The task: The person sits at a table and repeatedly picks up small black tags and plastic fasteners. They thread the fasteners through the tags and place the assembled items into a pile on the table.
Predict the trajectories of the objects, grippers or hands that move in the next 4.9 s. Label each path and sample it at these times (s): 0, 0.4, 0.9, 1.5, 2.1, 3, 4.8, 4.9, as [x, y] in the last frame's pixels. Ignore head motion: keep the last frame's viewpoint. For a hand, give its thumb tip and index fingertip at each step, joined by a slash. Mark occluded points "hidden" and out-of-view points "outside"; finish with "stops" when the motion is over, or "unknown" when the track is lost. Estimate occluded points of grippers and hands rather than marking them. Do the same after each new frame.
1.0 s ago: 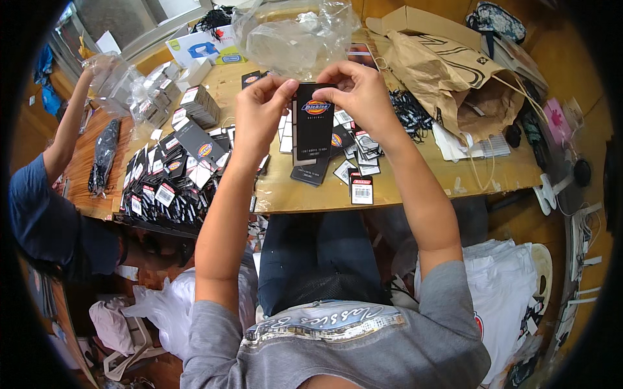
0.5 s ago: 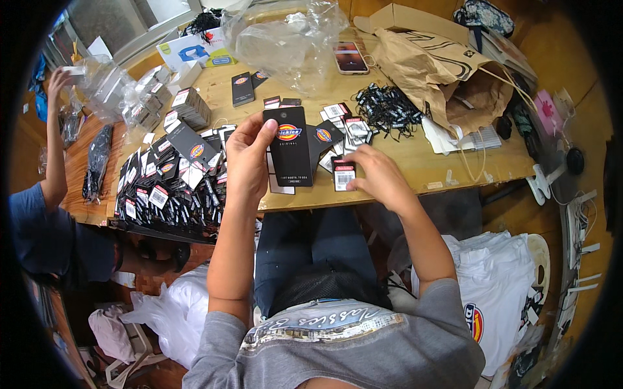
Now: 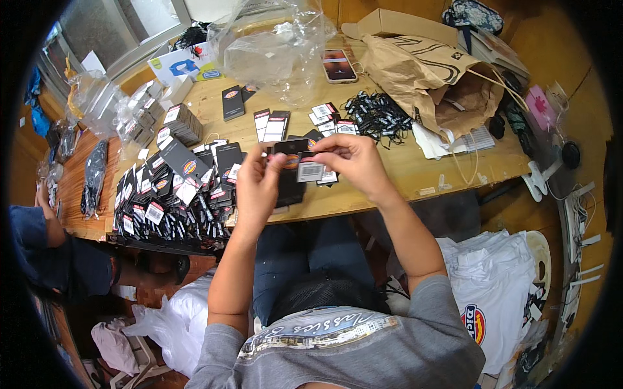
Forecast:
stack of large black hang tags: [289, 175] [299, 183] [312, 174] [350, 152] [323, 158] [326, 144] [263, 178] [261, 179]
small barcode tag with red stripe: [311, 169] [307, 169] [320, 161] [365, 141] [336, 147] [338, 126] [257, 163] [257, 166]
black string fastener: hidden hidden [381, 96] [368, 106] [411, 108] hidden [363, 184] [308, 199]
left hand: [280, 153]/[280, 146] [300, 162]/[297, 151] [315, 152]/[314, 144] [364, 132]/[365, 115] [335, 139]/[335, 133] [333, 116]/[338, 110] [253, 155]/[255, 144] [255, 154]/[251, 144]
right hand: [319, 157]/[317, 148] [368, 120]/[367, 115] [377, 95]/[368, 82] [375, 111]/[365, 93] [412, 79]/[406, 76] [355, 121]/[337, 96] [376, 133]/[369, 125] [318, 158]/[313, 144]

